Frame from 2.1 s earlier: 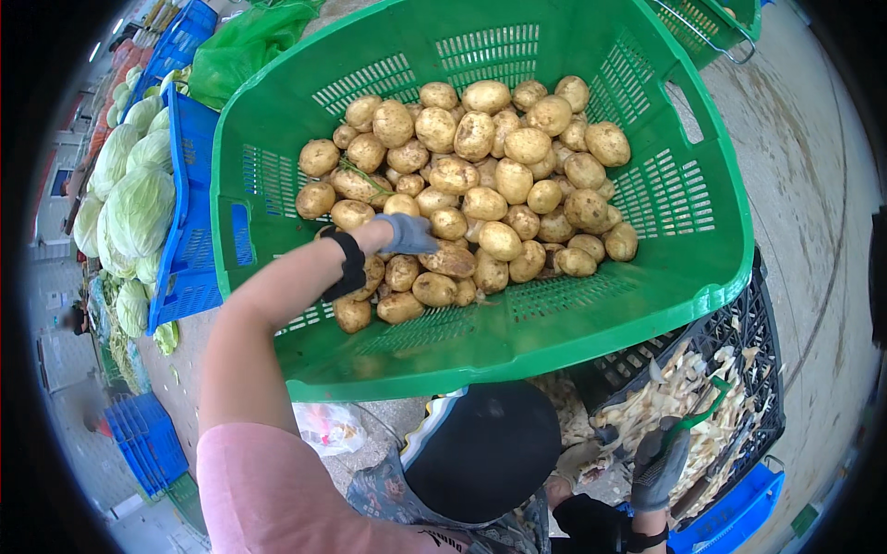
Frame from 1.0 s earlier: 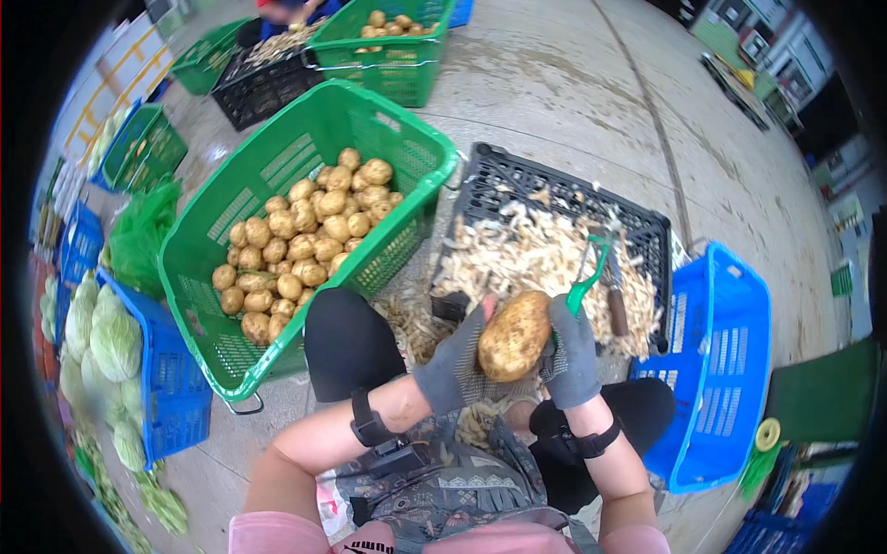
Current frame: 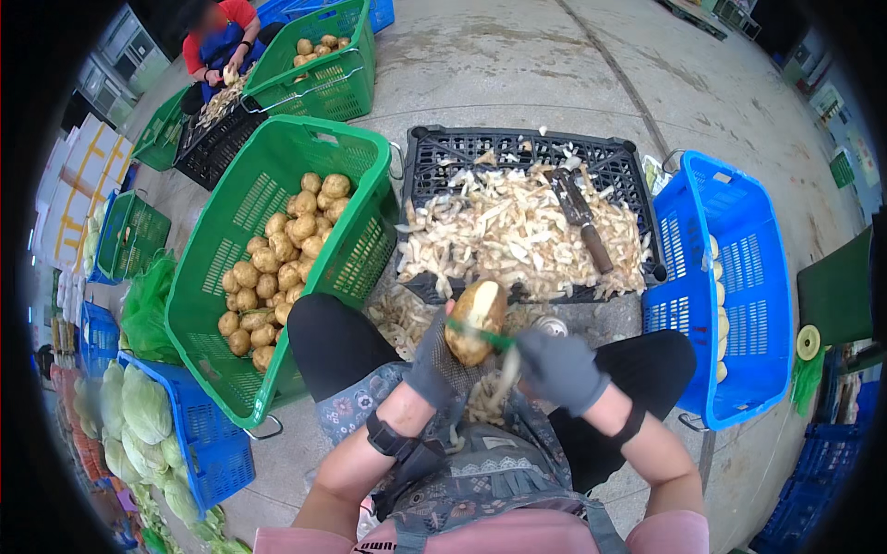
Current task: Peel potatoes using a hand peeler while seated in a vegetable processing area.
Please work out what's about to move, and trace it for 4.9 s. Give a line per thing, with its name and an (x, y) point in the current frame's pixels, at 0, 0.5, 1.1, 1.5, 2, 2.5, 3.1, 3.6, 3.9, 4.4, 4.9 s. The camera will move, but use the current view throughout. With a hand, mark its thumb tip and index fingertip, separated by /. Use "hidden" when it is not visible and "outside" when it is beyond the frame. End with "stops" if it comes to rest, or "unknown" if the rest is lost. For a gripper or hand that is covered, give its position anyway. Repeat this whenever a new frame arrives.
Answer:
green hand peeler: (485, 337) (526, 295) (526, 296) (512, 321) (523, 317) (517, 332) (493, 373) (532, 314) (527, 335) (547, 285) (534, 336)
large oblong potato: (475, 323) (469, 328) (478, 336) (483, 349) (476, 355) (469, 366) (482, 339) (477, 344) (475, 330) (486, 351) (479, 337)
left hand: (446, 304)/(482, 300) (439, 304)/(478, 304) (450, 306)/(490, 313) (458, 314)/(497, 322) (455, 352)/(491, 336) (429, 346)/(486, 343) (452, 314)/(496, 313) (448, 317)/(495, 321) (442, 305)/(487, 309) (456, 322)/(493, 328) (445, 311)/(489, 315)
right hand: (520, 355)/(521, 344) (541, 326)/(548, 313) (544, 325)/(549, 309) (532, 353)/(533, 339) (544, 349)/(550, 346) (533, 363)/(539, 360) (515, 386)/(524, 370) (540, 338)/(555, 333) (538, 358)/(545, 341) (557, 320)/(564, 311) (550, 365)/(553, 344)

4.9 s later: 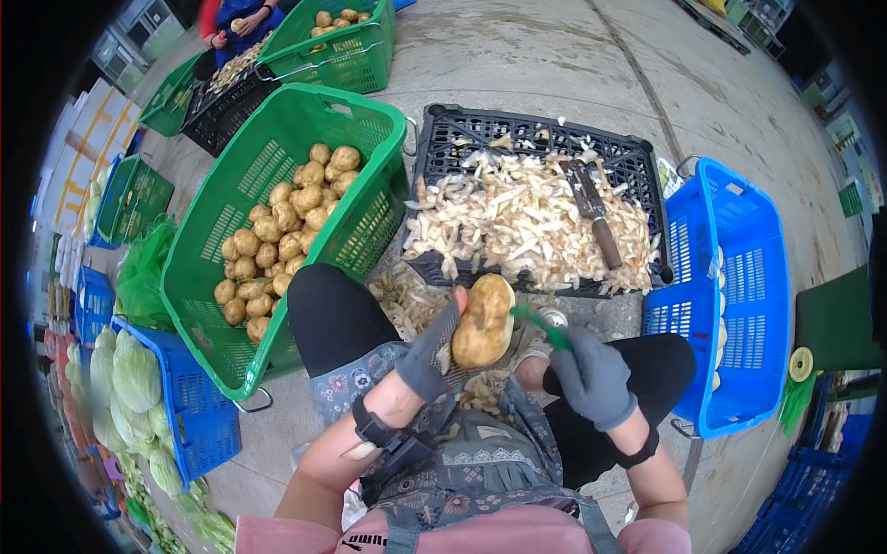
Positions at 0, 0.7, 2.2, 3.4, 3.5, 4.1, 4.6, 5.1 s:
green hand peeler: (541, 324) (528, 325) (526, 322) (563, 293) (526, 303) (528, 304) (518, 325) (528, 307)
large oblong potato: (484, 321) (496, 350) (493, 345) (514, 349) (501, 357) (497, 323) (497, 318) (496, 328)
left hand: (451, 292)/(495, 299) (476, 314)/(507, 321) (468, 318)/(498, 325) (495, 327)/(511, 322) (503, 354)/(514, 331) (507, 345)/(482, 295) (494, 333)/(481, 292) (489, 341)/(478, 303)
right hand: (554, 355)/(559, 334) (548, 350)/(554, 342) (541, 354)/(557, 345) (537, 340)/(549, 299) (517, 357)/(533, 312) (545, 338)/(554, 328) (533, 359)/(546, 350) (544, 350)/(559, 343)

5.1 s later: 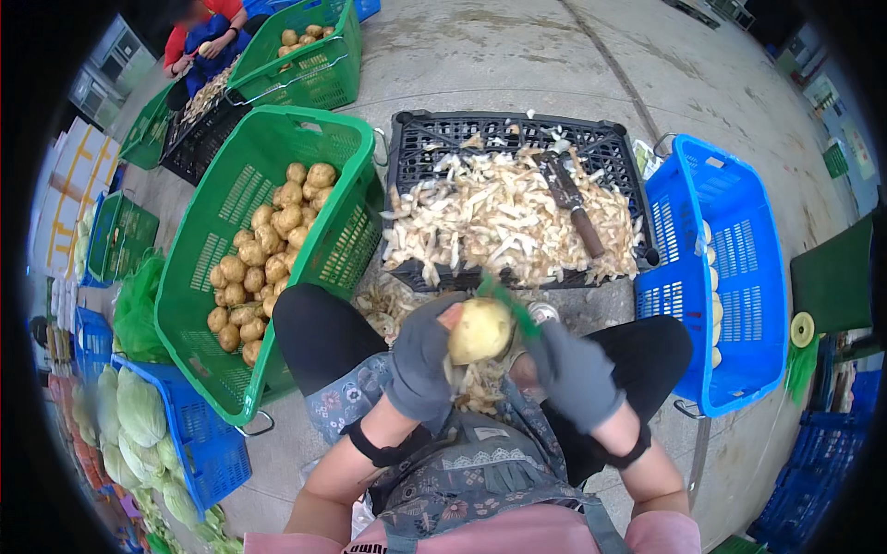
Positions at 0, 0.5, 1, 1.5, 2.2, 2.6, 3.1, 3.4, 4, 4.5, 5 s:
green hand peeler: (511, 306) (505, 322) (493, 350) (524, 285) (487, 338) (541, 270) (505, 304) (488, 339) (529, 288) (457, 381) (518, 295)
large oblong potato: (480, 331) (472, 325) (475, 321) (459, 332) (465, 336) (460, 348) (461, 333) (466, 343) (460, 362) (459, 330) (463, 349)
left hand: (475, 344)/(458, 308) (475, 345)/(450, 308) (481, 338)/(456, 297) (487, 360)/(444, 313) (422, 313)/(464, 301) (409, 313)/(466, 313) (425, 310)/(457, 301) (432, 315)/(465, 303) (422, 332)/(456, 315) (420, 299)/(466, 306) (428, 312)/(465, 319)
right hand: (532, 348)/(546, 339) (519, 361)/(532, 358) (514, 375)/(529, 370) (528, 329)/(541, 324) (516, 361)/(518, 335) (550, 308)/(556, 302) (527, 341)/(531, 322) (517, 365)/(520, 339) (543, 324)/(551, 319) (489, 396)/(489, 372) (537, 332)/(542, 310)

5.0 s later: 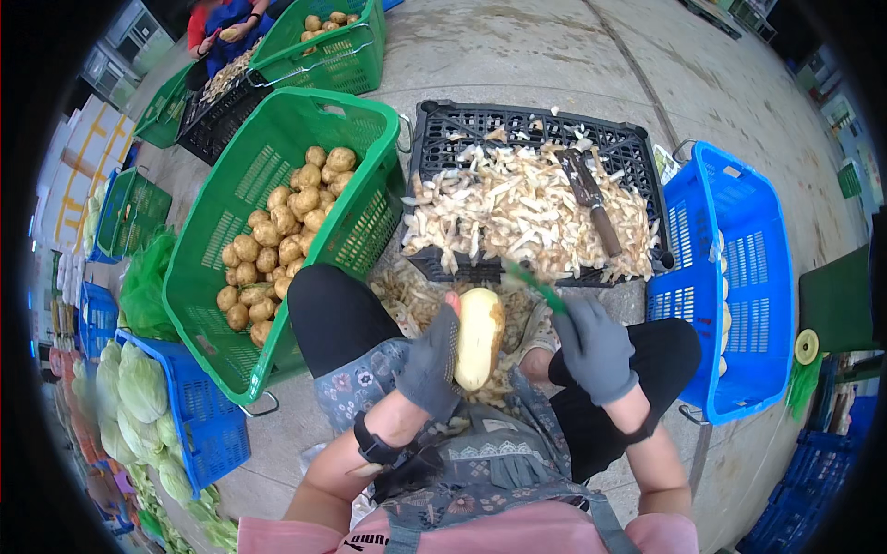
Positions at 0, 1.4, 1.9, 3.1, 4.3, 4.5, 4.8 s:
green hand peeler: (536, 287) (532, 298) (534, 286) (499, 332) (611, 290) (624, 285) (632, 254)
large oblong potato: (478, 338) (467, 364) (461, 360) (468, 331) (669, 261) (765, 308) hidden
left hand: (446, 298)/(482, 308) (433, 320)/(484, 332) (426, 318)/(488, 330) (433, 294)/(475, 303) (662, 261)/(664, 258) (642, 201)/(631, 232) (271, 222)/(270, 212)
right hand: (553, 324)/(560, 303) (545, 335)/(553, 324) (547, 321)/(559, 323) (525, 354)/(529, 332) (608, 310)/(610, 304) (615, 302)/(612, 301) (625, 276)/(620, 279)

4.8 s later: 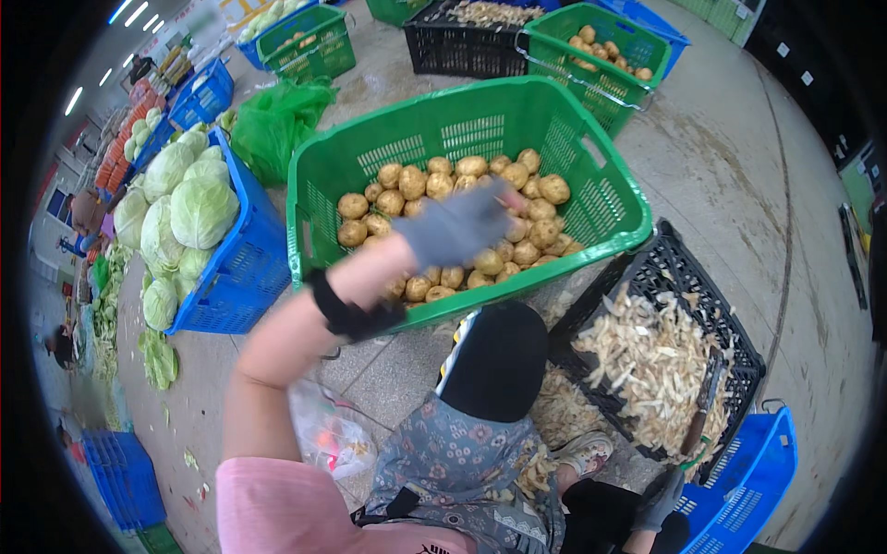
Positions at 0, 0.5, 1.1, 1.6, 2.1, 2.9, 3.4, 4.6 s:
green hand peeler: (693, 458) (684, 421) (668, 373) (665, 380) hidden hidden (669, 438) (601, 460)
round potato: hidden hidden hidden hidden hidden (633, 359) (620, 468) (609, 437)
yellow-brown potato: hidden hidden (419, 253) (475, 212) hidden hidden hidden hidden
left hand: (512, 230)/(513, 215) (453, 232)/(453, 220) (414, 265)/(419, 238) (428, 241)/(425, 238) (437, 291)/(435, 271) (617, 379)/(647, 333) (625, 467)/(645, 459) (605, 407)/(619, 417)
right hand: (676, 470)/(671, 469) (654, 423)/(653, 412) (642, 411)/(646, 402) (639, 415)/(643, 407) (626, 386)/(634, 372) (626, 381)/(646, 354) (640, 466)/(656, 451) (614, 484)/(624, 474)

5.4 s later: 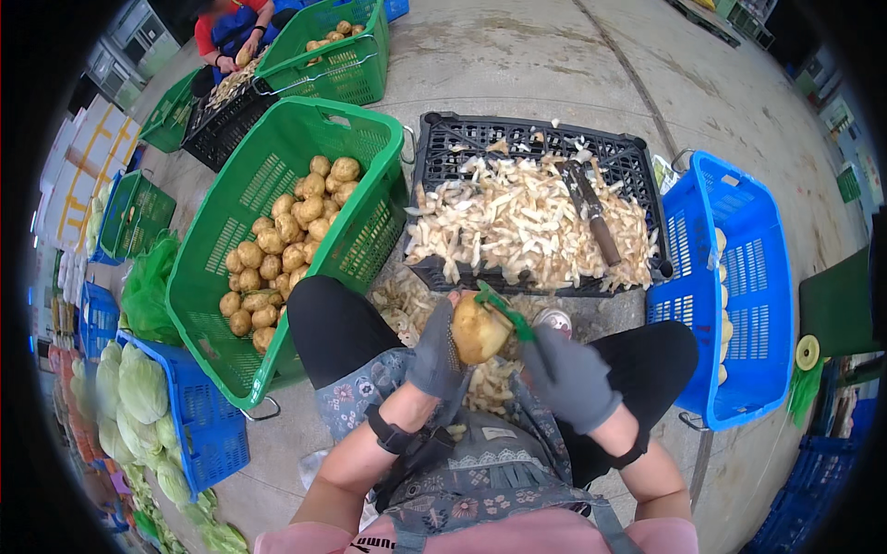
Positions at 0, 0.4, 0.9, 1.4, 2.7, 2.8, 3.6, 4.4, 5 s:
green hand peeler: (507, 313) (548, 283) (551, 274) (484, 332) (505, 361) (510, 353) (539, 299) (516, 335) (532, 307)
round potato: (480, 327) (478, 340) (467, 317) (470, 318) (486, 335) (482, 333) (499, 327) (480, 336) (494, 343)
left hand: (446, 301)/(474, 301) (439, 302)/(477, 301) (425, 292)/(472, 291) (432, 299)/(464, 293) (503, 370)/(479, 300) (502, 367)/(477, 300) (525, 359)/(475, 291) (502, 385)/(481, 305) (512, 396)/(497, 303)
right hand: (537, 335)/(551, 332) (544, 326)/(561, 321) (544, 317)/(558, 304) (519, 346)/(517, 329) (537, 367)/(543, 350) (533, 372)/(539, 354) (514, 373)/(522, 331) (538, 354)/(540, 337) (544, 354)/(539, 344)

